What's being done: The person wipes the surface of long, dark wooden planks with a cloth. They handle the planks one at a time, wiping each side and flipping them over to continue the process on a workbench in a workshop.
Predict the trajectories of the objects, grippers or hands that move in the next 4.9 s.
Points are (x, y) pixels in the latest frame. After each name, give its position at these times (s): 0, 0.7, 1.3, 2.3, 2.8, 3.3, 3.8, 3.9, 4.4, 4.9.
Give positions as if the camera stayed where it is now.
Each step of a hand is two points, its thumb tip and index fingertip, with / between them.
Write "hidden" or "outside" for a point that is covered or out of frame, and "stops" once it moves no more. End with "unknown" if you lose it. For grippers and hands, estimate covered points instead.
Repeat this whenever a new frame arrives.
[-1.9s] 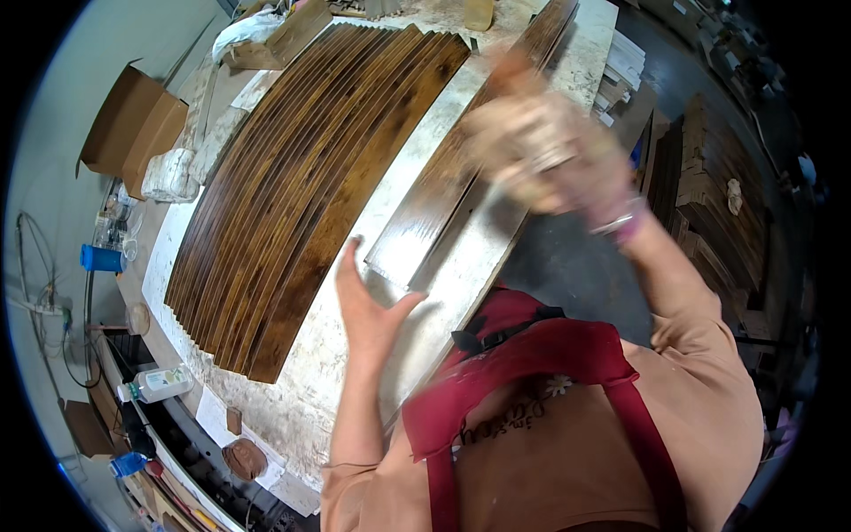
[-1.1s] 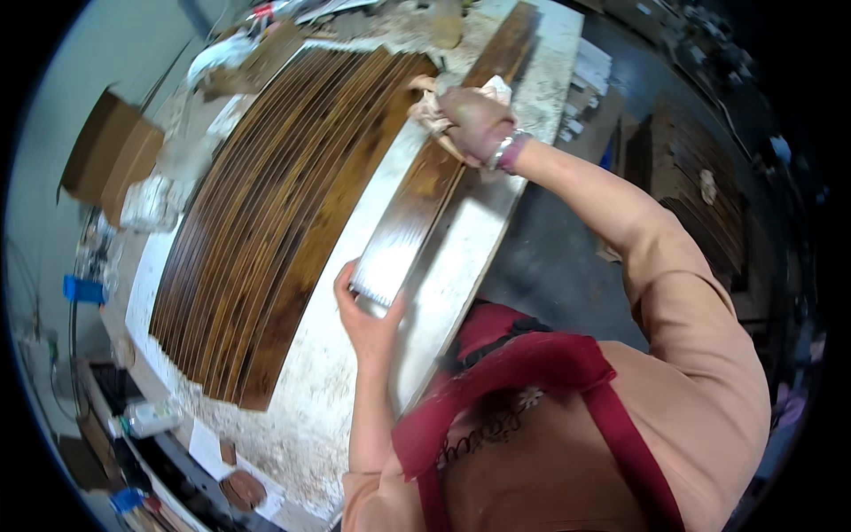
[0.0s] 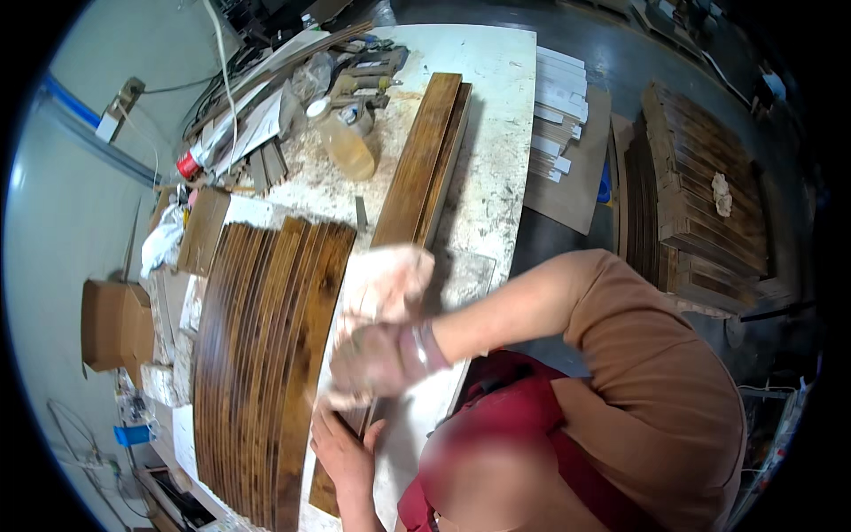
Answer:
stained pale wiping cloth: (379, 303) (456, 73) (495, 73) (500, 256) (480, 270) (485, 238) (503, 164) (507, 148) (515, 162) (506, 164)
long dark wooden plank: (394, 242) (418, 186) (406, 206) (442, 348) (445, 349) (457, 301) (467, 283) (469, 280) (464, 286) (461, 289)
left hand: (376, 426)/(321, 401) (374, 421)/(317, 399) (382, 422)/(323, 410) (402, 439)/(401, 431) (401, 455)/(401, 449) (401, 463)/(400, 470) (397, 461)/(395, 471) stops
right hand: (353, 384)/(351, 376) (431, 65)/(440, 75) (479, 56)/(486, 55) (490, 264)/(484, 252) (435, 310)/(440, 304) (454, 278)/(457, 274) (488, 167)/(487, 170) (496, 150)/(494, 151) (490, 163)/(485, 158) (489, 169)/(484, 164)

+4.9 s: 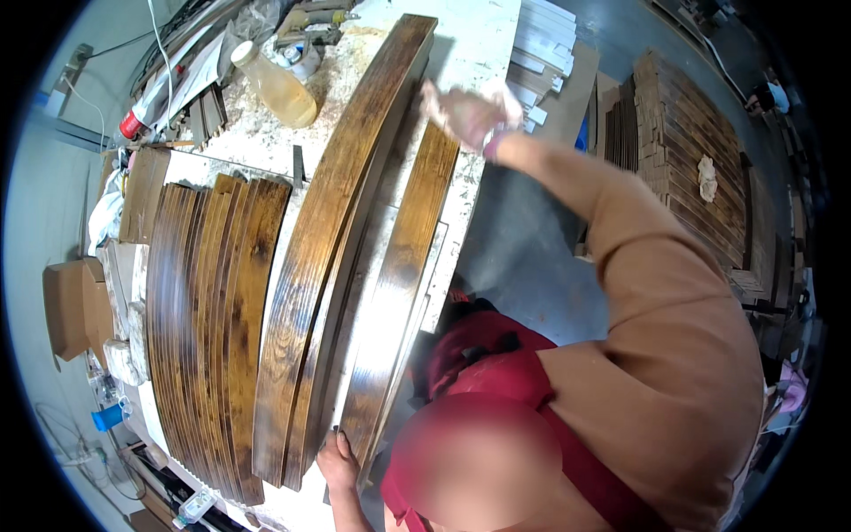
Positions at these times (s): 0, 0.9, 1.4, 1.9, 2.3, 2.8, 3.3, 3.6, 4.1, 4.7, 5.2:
stained pale wiping cloth: (468, 113) (422, 197) (412, 228) (345, 448) (344, 460) (345, 434) (348, 432) (357, 449) (369, 466) (395, 323) (384, 341)
long dark wooden plank: (404, 259) (379, 332) (370, 370) (356, 413) (351, 430) (343, 442) (349, 425) (355, 405) (355, 416) (358, 404) (362, 382)
left hand: (340, 434)/(342, 444) (340, 423)/(336, 427) (359, 482)/(325, 475) (355, 480)/(310, 479) (357, 483)/(310, 482) (355, 487)/(314, 483) (352, 489)/(341, 485) (349, 490)/(339, 487) (349, 490)/(339, 489) (347, 495)/(340, 494) (367, 433)/(354, 419)
right hand: (446, 118)/(442, 112) (411, 233)/(402, 218) (411, 221)/(390, 208) (339, 478)/(334, 474) (354, 490)/(349, 489) (354, 441)/(344, 441) (353, 436)/(343, 428) (344, 476)/(339, 468) (381, 473)/(367, 468) (385, 317)/(370, 287) (377, 335)/(365, 307)

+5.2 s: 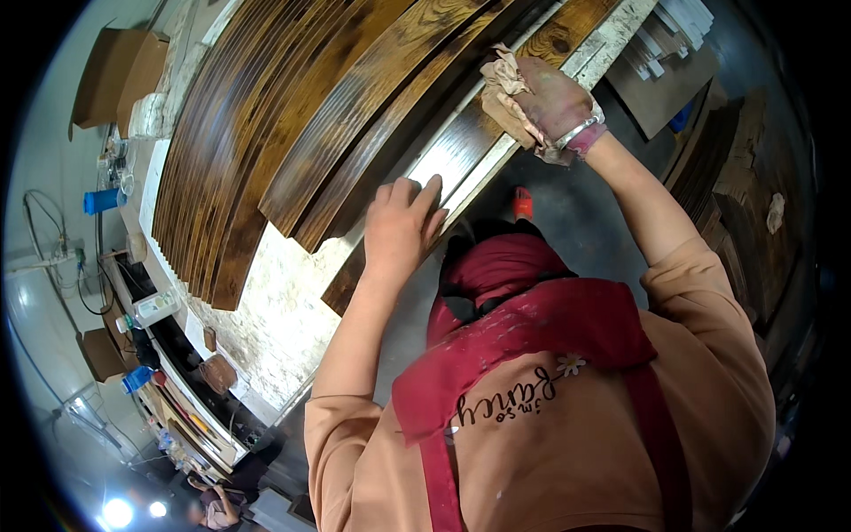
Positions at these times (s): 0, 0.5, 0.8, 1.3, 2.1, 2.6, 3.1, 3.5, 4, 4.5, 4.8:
stained pale wiping cloth: (513, 104) (516, 105) (464, 159) (511, 127) (633, 18) (692, 7) outside (643, 9) (575, 12) (531, 65) (506, 70)
long dark wooden plank: (473, 133) (464, 140) (485, 116) (510, 89) (540, 82) (550, 78) (534, 65) (532, 61) (503, 94) (464, 139) (428, 174)
left hand: (440, 212)/(437, 181) (399, 262)/(368, 230) (386, 279)/(346, 252) (381, 281)/(340, 258) (432, 199)/(426, 156) (427, 194)/(429, 170) (425, 195)/(419, 163) (422, 193)/(414, 162) (432, 177)/(428, 150) (354, 295)/(328, 286) (337, 300)/(323, 291)
right hand: (513, 91)/(510, 61) (508, 89)/(507, 79) (400, 206)/(426, 203) (481, 100)/(476, 100) (617, 15)/(612, 6) outside outside outside (570, 21)/(565, 10) (545, 70)/(520, 52) (528, 88)/(499, 72)

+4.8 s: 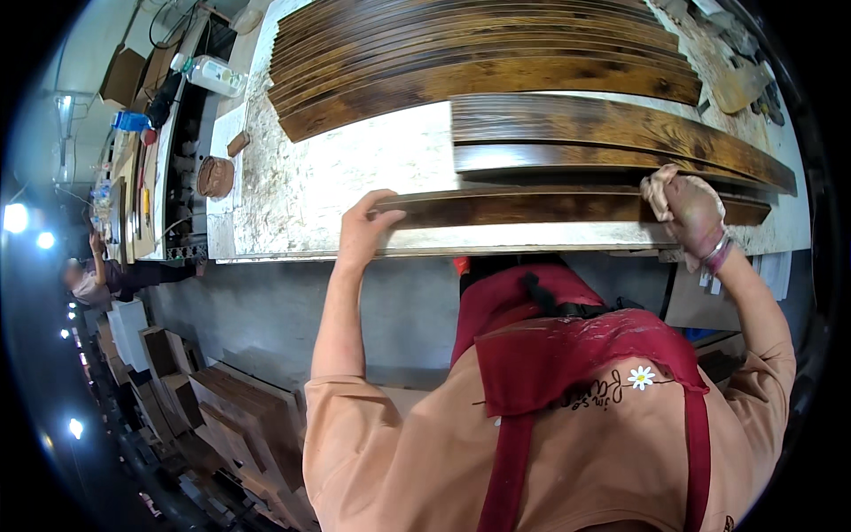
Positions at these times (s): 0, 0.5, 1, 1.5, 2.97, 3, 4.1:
stained pale wiping cloth: (665, 202) (527, 206) (412, 199) (372, 199) (355, 218) (355, 223) (567, 269)
long dark wooden plank: (565, 206) (538, 212) (522, 200) (513, 196) (510, 189) (511, 187) (518, 189)
left hand: (399, 216)/(394, 198) (391, 221)/(386, 208) (369, 215)/(370, 200) (372, 209)/(371, 194) (369, 207)/(364, 190) (368, 206)/(363, 189) (358, 203)/(360, 196)
right hand: (664, 225)/(661, 199) (542, 229)/(526, 204) (411, 228)/(404, 217) (366, 206)/(362, 200) (345, 213)/(339, 206) (343, 212)/(336, 205) (579, 256)/(585, 247)

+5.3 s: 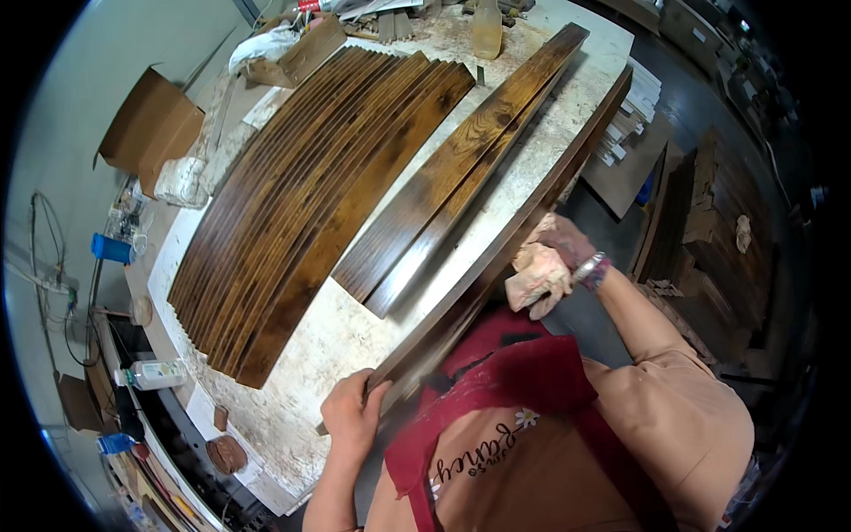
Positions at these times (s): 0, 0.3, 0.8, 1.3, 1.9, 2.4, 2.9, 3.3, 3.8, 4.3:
stained pale wiping cloth: (537, 271) (512, 238) (513, 257) (503, 150) (444, 159) (419, 218) (490, 132) (523, 95) (550, 62) (619, 23)
long dark wooden plank: (512, 246) (391, 142) (366, 198) (360, 217) stops
long dark wooden plank: (459, 154) (459, 154) (459, 154) (459, 154) (465, 162) (469, 154) (502, 116) (510, 107) (513, 103) (541, 77)
left hand: (386, 385)/(370, 374) (290, 369)/(275, 358) (278, 360)/(269, 352) (374, 301)/(323, 258) (394, 299)/(349, 271) (389, 305)/(348, 275) (440, 250)/(398, 207) (431, 264)/(385, 224) (427, 266)/(379, 230) (399, 121)/(388, 121)
right hand: (534, 233)/(527, 227) (501, 218)/(480, 185) (500, 237)/(493, 210) (496, 144)/(489, 124) (403, 211)/(398, 202) (388, 236)/(388, 231) (456, 140)/(452, 142) (498, 112)/(506, 119) (525, 53)/(524, 67) (628, 9)/(623, 6)

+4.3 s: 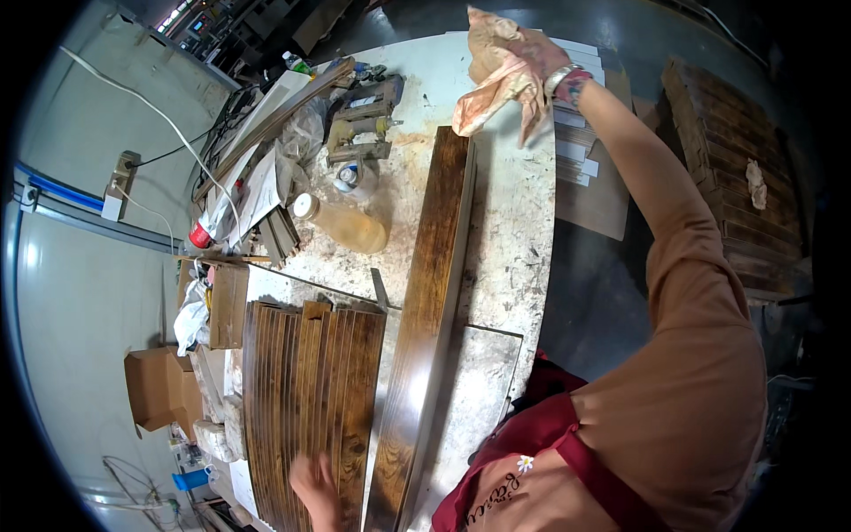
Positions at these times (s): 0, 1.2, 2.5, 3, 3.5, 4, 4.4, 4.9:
stained pale wiping cloth: (500, 74) (511, 267) (550, 270) (564, 232) (406, 311) (361, 505) (385, 414) (421, 335)
long dark wooden plank: (424, 309) (424, 309) (424, 309) (424, 309) (424, 309) (418, 393) (413, 414) (418, 346)
plastic bottle of amber liquid: (344, 225) (397, 259) (335, 203) (331, 260) stops
left hand: (324, 456)/(317, 456) (392, 255)/(421, 221) (349, 193)/(314, 185) (289, 424)/(285, 417) outside/(354, 530) outside outside (421, 473)/(372, 463)
right hand: (499, 41)/(490, 34) (532, 238)/(512, 232) (581, 233)/(548, 228) (610, 190)/(580, 193) (424, 324)/(402, 303) (359, 528)/(355, 520) (368, 428)/(372, 418) (389, 378)/(390, 366)

